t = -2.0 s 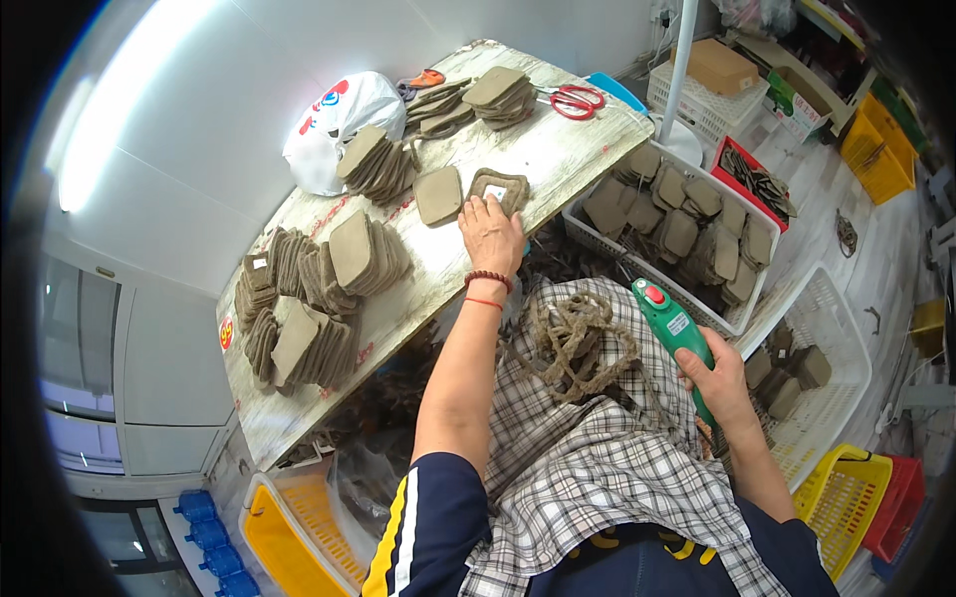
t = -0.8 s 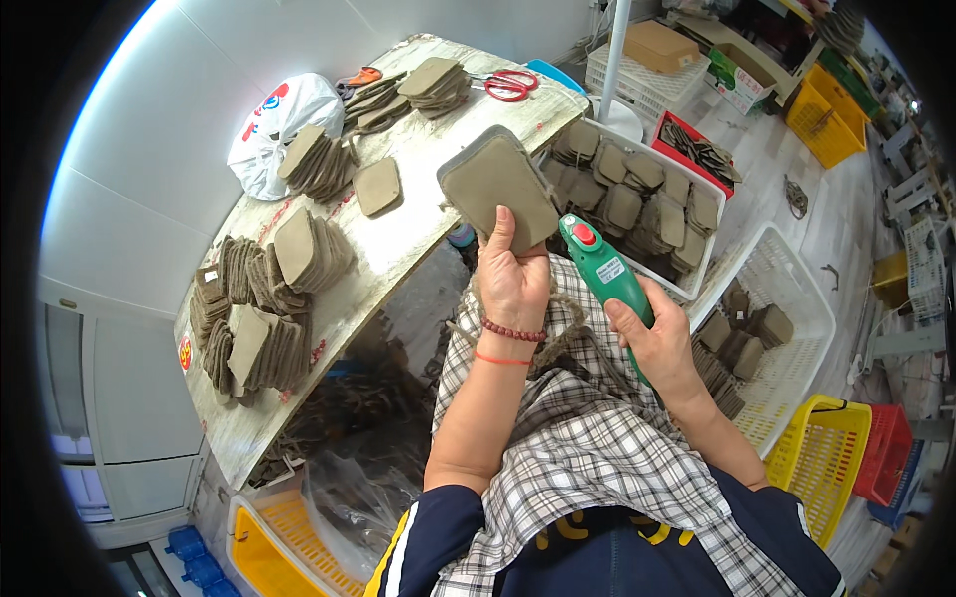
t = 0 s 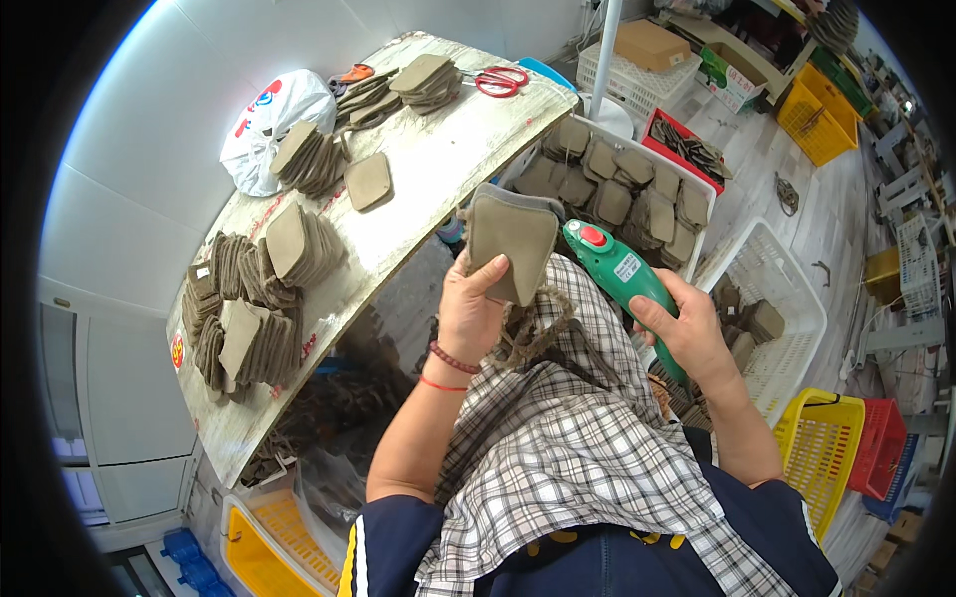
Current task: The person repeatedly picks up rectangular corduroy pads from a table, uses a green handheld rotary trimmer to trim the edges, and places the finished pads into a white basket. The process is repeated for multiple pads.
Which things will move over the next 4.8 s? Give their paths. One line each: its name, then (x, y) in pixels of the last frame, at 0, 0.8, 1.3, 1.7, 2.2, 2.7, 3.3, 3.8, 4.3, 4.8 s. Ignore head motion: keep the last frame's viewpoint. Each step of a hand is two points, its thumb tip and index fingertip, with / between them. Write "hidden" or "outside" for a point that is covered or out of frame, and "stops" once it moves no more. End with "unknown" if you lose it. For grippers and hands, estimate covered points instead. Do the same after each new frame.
green electric trimmer: (627, 279) (608, 294) (608, 318) (595, 328) (580, 328) (574, 318) (578, 249) (480, 155) (453, 133) (461, 132)
olive fabric pad: (512, 242) (517, 297) (474, 304) (488, 325) (502, 360) (482, 328) (457, 246) (369, 181) (341, 192) hidden
stack of untrimmed olive pads: hidden hidden hidden hidden hidden hidden hidden hidden (773, 295) (732, 351)
left hand: (502, 258)/(500, 232) (504, 304)/(507, 275) (462, 286)/(459, 271) (487, 306)/(485, 289) (514, 346)/(513, 316) (479, 308)/(476, 297) (432, 231)/(435, 222) (373, 189)/(341, 189) (347, 187)/(321, 182) (501, 213)/(481, 179)
right hand: (631, 302)/(628, 284) (614, 321)/(613, 301) (616, 339)/(611, 324) (606, 354)/(604, 329) (595, 354)/(588, 327) (579, 341)/(579, 320) (570, 264)/(575, 259) (470, 159)/(481, 146) (531, 163)/(547, 128) (745, 368)/(728, 379)

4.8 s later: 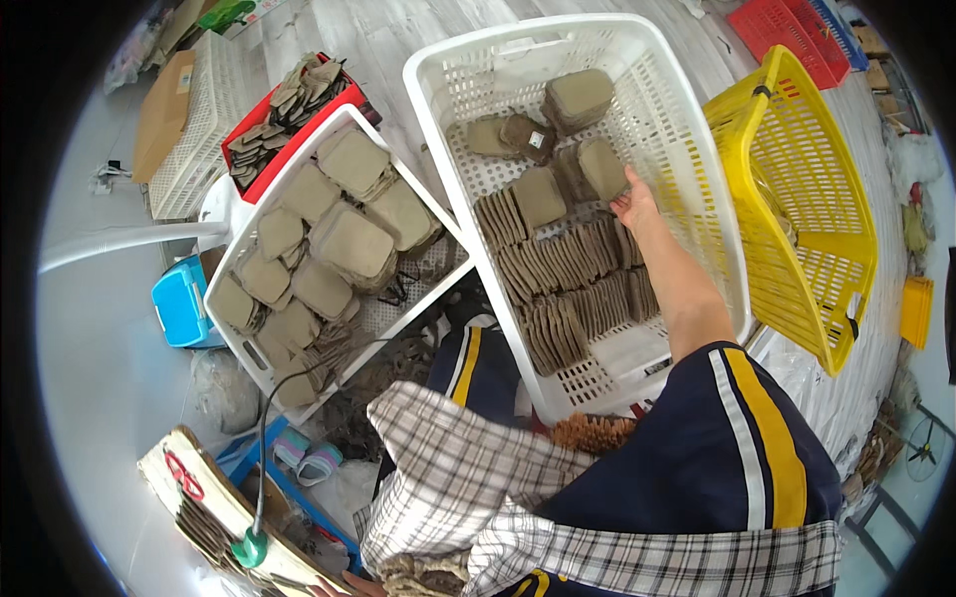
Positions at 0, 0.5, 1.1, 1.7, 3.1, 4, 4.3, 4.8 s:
green electric trimmer: (251, 549) (251, 549) (251, 549) (251, 549) (251, 549) (248, 503) (275, 541) outside
stack of untrimmed olive pads: (592, 170) (588, 161) (586, 151) (603, 170) outside outside outside outside
olive fabric pad: hidden hidden hidden hidden (316, 589) outside outside outside
left hand: (345, 591)/(308, 581) (349, 574)/(321, 562) (336, 554)/(306, 547) (340, 558)/(305, 555) outside outside outside outside
right hand: (625, 164)/(620, 183) (610, 156)/(604, 175) (611, 146)/(600, 163) (619, 162)/(609, 165) (285, 548)/(264, 562) (267, 511)/(247, 490) (282, 553)/(293, 532) outside

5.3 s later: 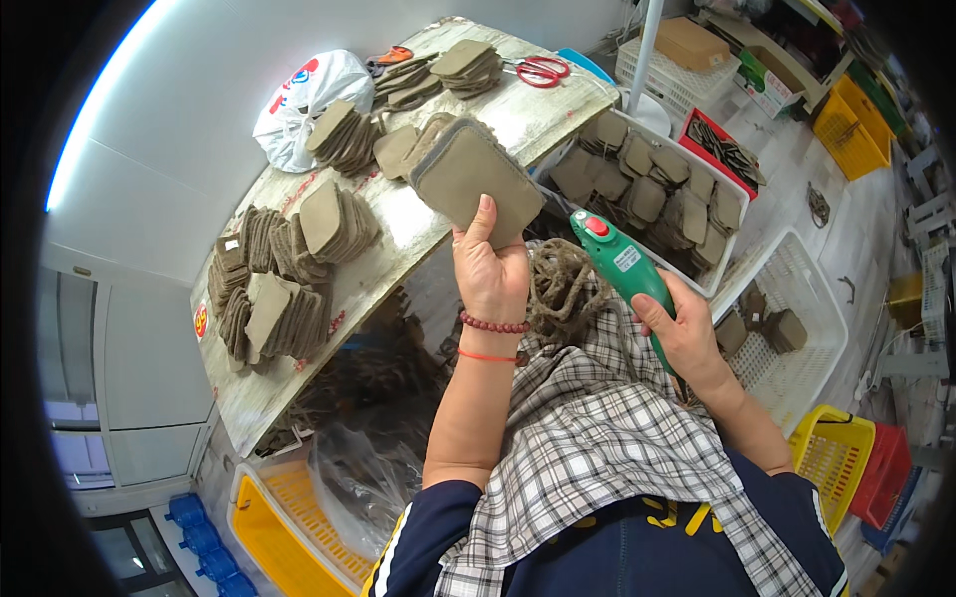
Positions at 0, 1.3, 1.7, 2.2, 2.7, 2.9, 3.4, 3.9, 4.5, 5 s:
green electric trimmer: (627, 269) (660, 261) (659, 290) (634, 292) (630, 308) (626, 315) (609, 317) (628, 312) (594, 290) (644, 276)
olive fabric pad: (476, 184) (552, 235) (544, 263) (546, 301) (503, 303) (511, 313) (537, 343) (505, 308) (528, 317) (314, 217)
left hand: (482, 198)/(466, 183) (554, 254)/(548, 230) (534, 273)/(534, 238) (534, 306)/(539, 271) (499, 282)/(493, 272) (505, 293)/(501, 281) (539, 322)/(541, 276) (501, 288)/(495, 278) (513, 288)/(510, 277) (314, 225)/(285, 221)
right hand: (636, 298)/(635, 278) (672, 284)/(662, 275) (675, 321)/(673, 296) (648, 318)/(643, 303) (650, 331)/(646, 321) (647, 338)/(643, 322) (633, 344)/(626, 321) (646, 338)/(644, 312) (612, 315)/(608, 296) (657, 297)/(652, 294)

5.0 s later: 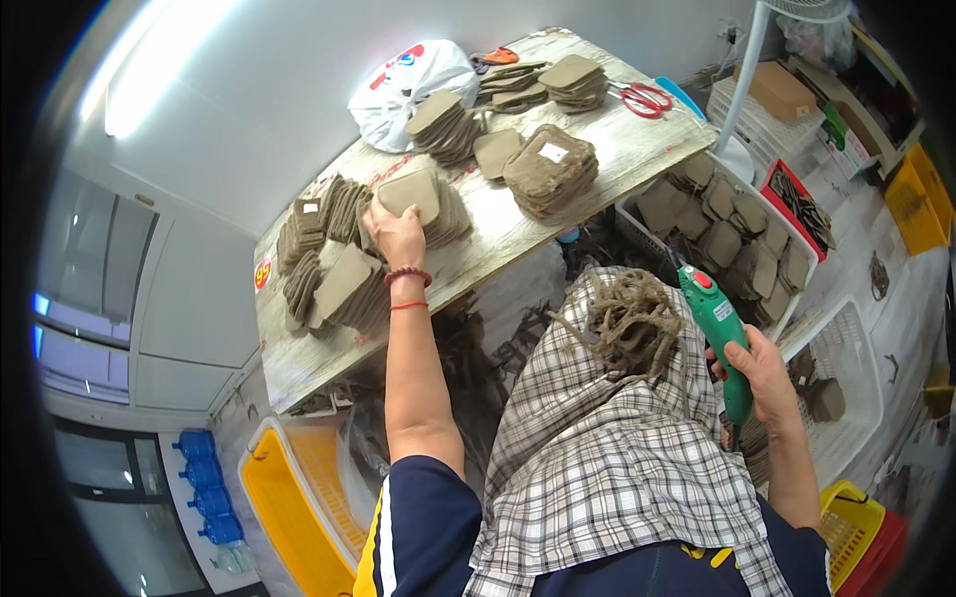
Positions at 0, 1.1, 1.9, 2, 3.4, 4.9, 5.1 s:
green electric trimmer: (720, 321) (697, 294) (722, 295) (726, 294) (717, 337) (734, 297) (759, 304)
olive fabric pad: (548, 163) (569, 179) (643, 215) (647, 221) (621, 314) (651, 275) (657, 169)
left hand: (406, 206)/(377, 196) (568, 193)/(559, 178) (647, 236)/(640, 220) (651, 243)/(644, 227) (604, 313)/(608, 290) (642, 260)/(645, 254) (642, 180)/(639, 170)
right hand: (729, 343)/(722, 339) (701, 324)/(700, 310) (724, 325)/(721, 315) (726, 322)/(723, 312) (725, 363)/(725, 351) (736, 319)/(729, 317) (763, 316)/(755, 323)

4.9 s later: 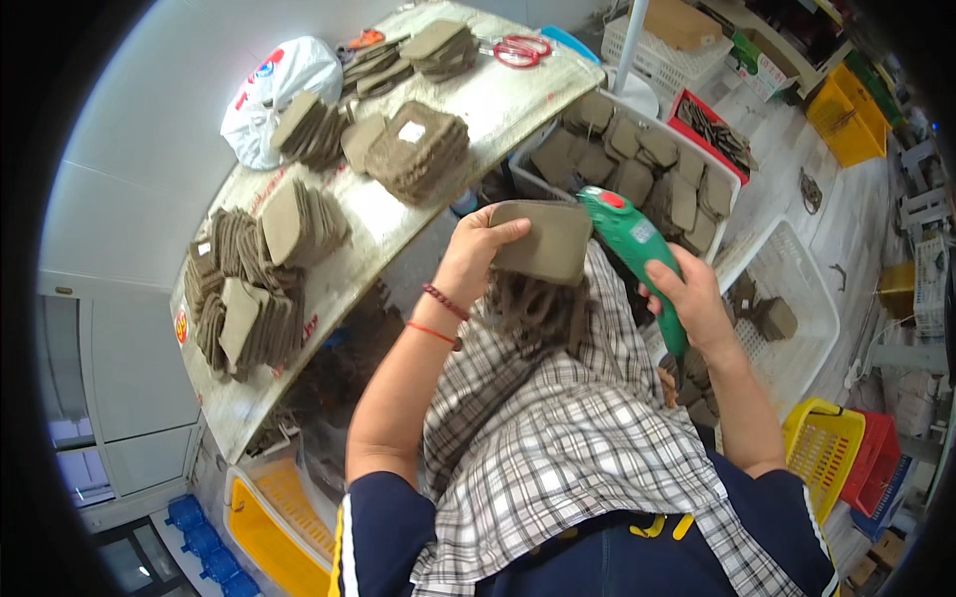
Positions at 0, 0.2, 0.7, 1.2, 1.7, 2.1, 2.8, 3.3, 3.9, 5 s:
green electric trimmer: (641, 246) (674, 247) (670, 254) (632, 248) (612, 258) (617, 257) (653, 259) (639, 291) (639, 291) (597, 302)
olive fabric pad: (539, 242) (533, 123) (501, 90) stops
olive fabric pad: (411, 142) (411, 142) (418, 128) (337, 123) (462, 152) (495, 167) (529, 224) (525, 256) (503, 277) (518, 332)
left hand: (528, 226)/(532, 217) (518, 137)/(514, 127) (434, 150)/(418, 125) (347, 152)/(344, 130) (465, 167)/(459, 150) (501, 184)/(496, 168) (526, 240)/(522, 214) (516, 268)/(514, 233) (489, 267)/(488, 251) (531, 308)/(529, 291)
right hand: (647, 272)/(641, 268) (681, 261)/(673, 268) (675, 270)/(667, 270) (635, 268)/(635, 263) (613, 290)/(621, 271) (620, 292)/(626, 271) (659, 292)/(660, 274) (647, 326)/(659, 288) (652, 320)/(649, 309) (619, 332)/(615, 309)

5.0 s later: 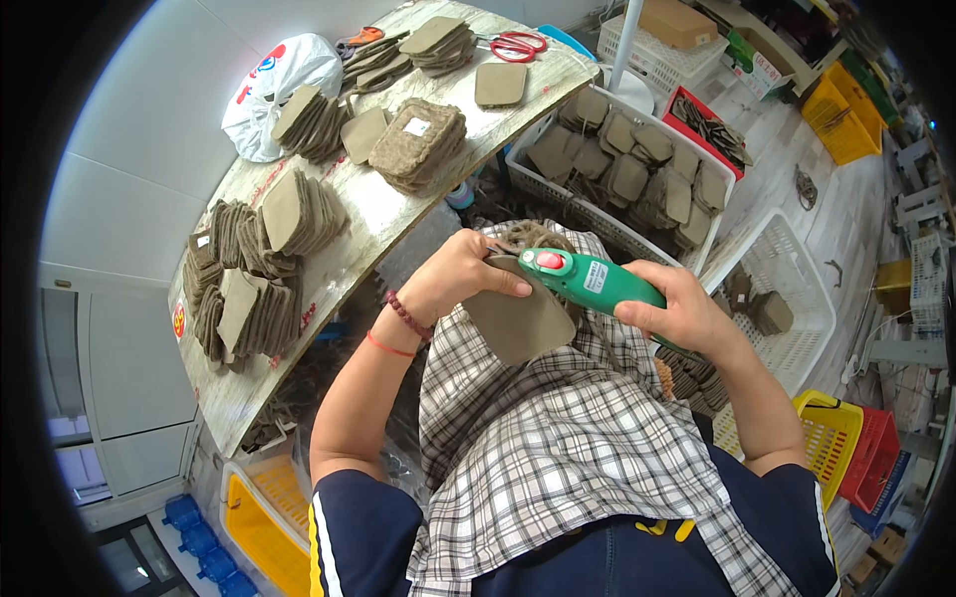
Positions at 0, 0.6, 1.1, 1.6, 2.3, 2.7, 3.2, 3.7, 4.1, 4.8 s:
green electric trimmer: (595, 282) (667, 255) (658, 256) (633, 257) (599, 228) (605, 235) (617, 213) (647, 227) (637, 254) (631, 264)
olive fabric pad: (517, 312) (504, 81) (497, 70) stops
olive fabric pad: (414, 137) (414, 137) (418, 128) (421, 118) (415, 130) (466, 129) (511, 154) (518, 191) (521, 219) (488, 247)
left hand: (530, 289)/(527, 273) (490, 96)/(489, 90) (430, 149)/(401, 127) (418, 149)/(407, 124) (418, 148)/(415, 133) (471, 148)/(468, 132) (519, 179)/(511, 159) (507, 214)/(506, 182) (502, 232)/(502, 198) (477, 237)/(478, 216)
right hand: (616, 311)/(613, 290) (674, 270)/(667, 276) (665, 271)/(659, 274) (640, 278)/(640, 275) (603, 264)/(612, 246) (606, 270)/(616, 251) (619, 246)/(625, 229) (657, 259)/(655, 246) (648, 291)/(657, 262) (648, 290)/(645, 288)

